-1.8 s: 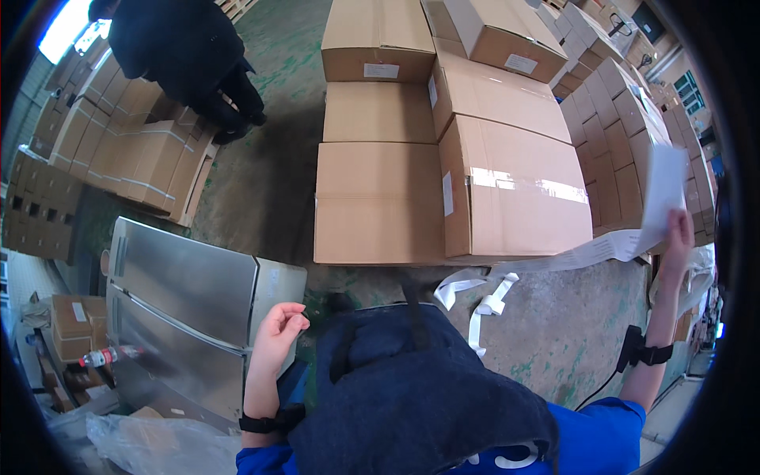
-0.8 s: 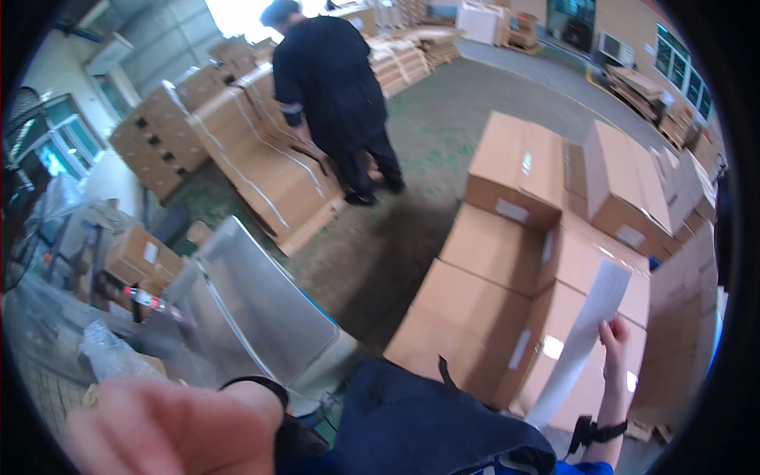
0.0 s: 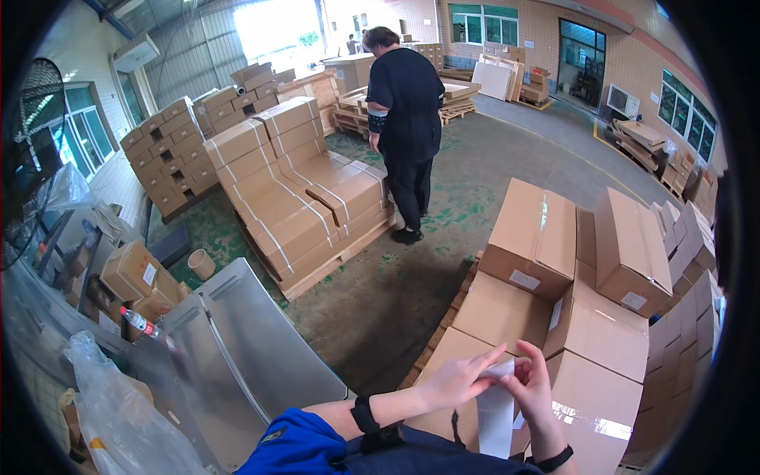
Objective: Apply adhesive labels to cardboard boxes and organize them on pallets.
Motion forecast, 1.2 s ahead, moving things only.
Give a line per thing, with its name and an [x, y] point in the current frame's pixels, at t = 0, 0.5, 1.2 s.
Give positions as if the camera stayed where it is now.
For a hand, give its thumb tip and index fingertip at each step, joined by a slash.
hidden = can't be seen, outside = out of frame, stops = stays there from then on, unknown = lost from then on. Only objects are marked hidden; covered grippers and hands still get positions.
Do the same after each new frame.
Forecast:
long white strip of labels: [496, 410] [468, 384] [660, 392]
left hand: [492, 382]/[503, 346] [422, 329]/[425, 302] [427, 385]/[437, 369]
right hand: [505, 376]/[517, 350] [529, 443]/[530, 445] [673, 383]/[673, 381]

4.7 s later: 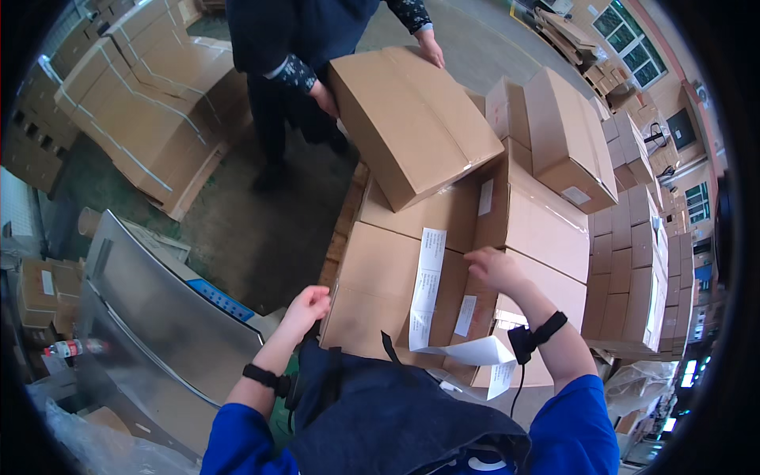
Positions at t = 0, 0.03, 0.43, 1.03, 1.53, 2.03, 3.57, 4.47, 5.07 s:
long white strip of labels: [423, 315] [423, 315] [423, 315] [423, 315] [423, 315] [423, 315] [419, 335] [417, 330] [423, 334]
large taped cardboard box: [413, 121] [413, 121] [375, 132] [365, 156] [349, 164] [269, 255] [133, 298] stops
left hand: [329, 299]/[330, 292] [332, 292]/[333, 286] [354, 256]/[347, 251] [345, 213]/[354, 219] [325, 232]/[336, 229] [214, 345]/[234, 333] [323, 401]/[324, 389] [303, 395]/[304, 385] unknown
right hand: [474, 268]/[470, 256] [475, 261]/[471, 249] [473, 158]/[476, 146] [456, 114]/[463, 118] [454, 134]/[455, 136] [408, 249]/[405, 250] [415, 350]/[435, 333] [409, 352]/[429, 337] [416, 347]/[436, 331]

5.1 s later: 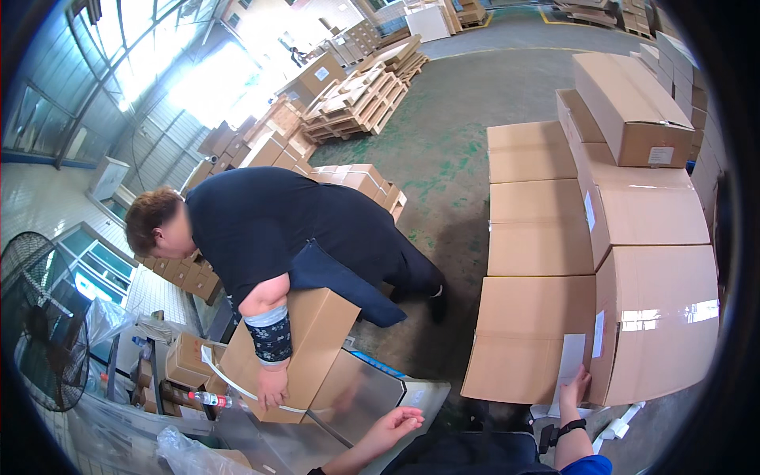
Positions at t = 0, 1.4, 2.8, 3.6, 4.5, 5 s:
long white strip of labels: [570, 374] [587, 429] [547, 432] [565, 449] hidden hidden
right hand: [564, 388]/[582, 367] [612, 428]/[617, 413] unknown

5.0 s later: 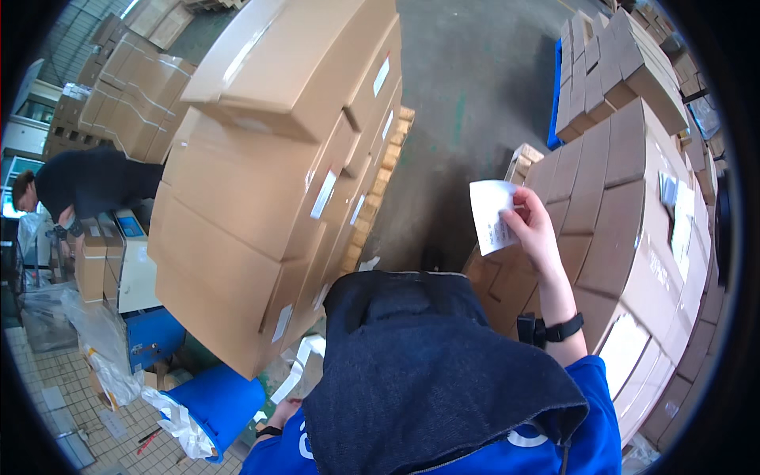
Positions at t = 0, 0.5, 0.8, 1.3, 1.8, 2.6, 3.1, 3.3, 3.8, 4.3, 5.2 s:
long white strip of labels: [297, 366] [351, 280] [374, 218] [415, 161] [427, 60] hidden hidden hidden hidden [429, 29] [449, 4]
white printed adhesive label: [494, 216] [526, 106] [513, 35] outside outside [289, 42] [292, 44] [299, 50] [297, 40] hidden hidden
long taped cardboard box: [285, 65] [285, 65] [285, 65] [285, 65] [285, 65] [285, 65] [285, 65] [285, 65] [285, 65] [340, 10] [338, 11]
left hand: [299, 395]/[298, 395] [346, 266]/[343, 271] [371, 221]/[367, 227] [435, 165]/[437, 177] [407, 45]/[415, 85] [476, 11]/[495, 58] outside/[481, 36] outside/[483, 43] [464, 15]/[480, 50] [422, 18]/[427, 37] outside/[472, 9]
right hand: [507, 213]/[508, 191] [535, 103]/[533, 89] [516, 33]/[510, 19] outside outside [286, 37]/[293, 48] [288, 39]/[298, 47] [296, 45]/[301, 54] [282, 45]/[296, 57] outside outside

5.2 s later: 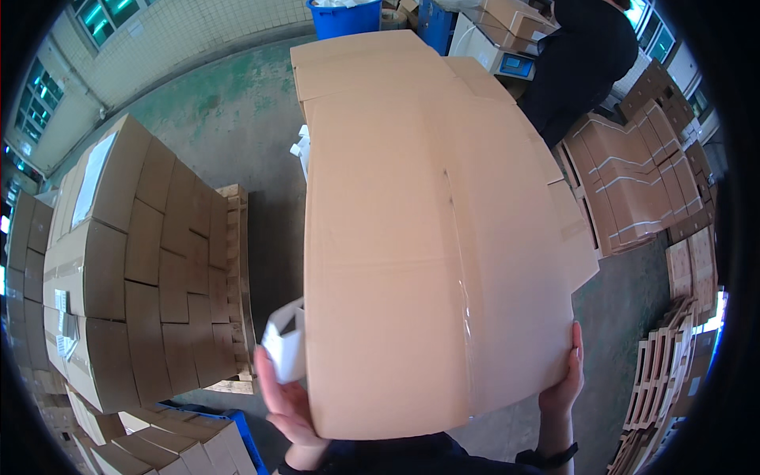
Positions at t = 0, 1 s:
long white strip of labels: [285, 338] [262, 45]
long taped cardboard box: [433, 255] [401, 81]
left hand: [267, 413]/[259, 350] [278, 42]/[269, 32]
right hand: [578, 350]/[573, 324] [471, 104]/[480, 96]

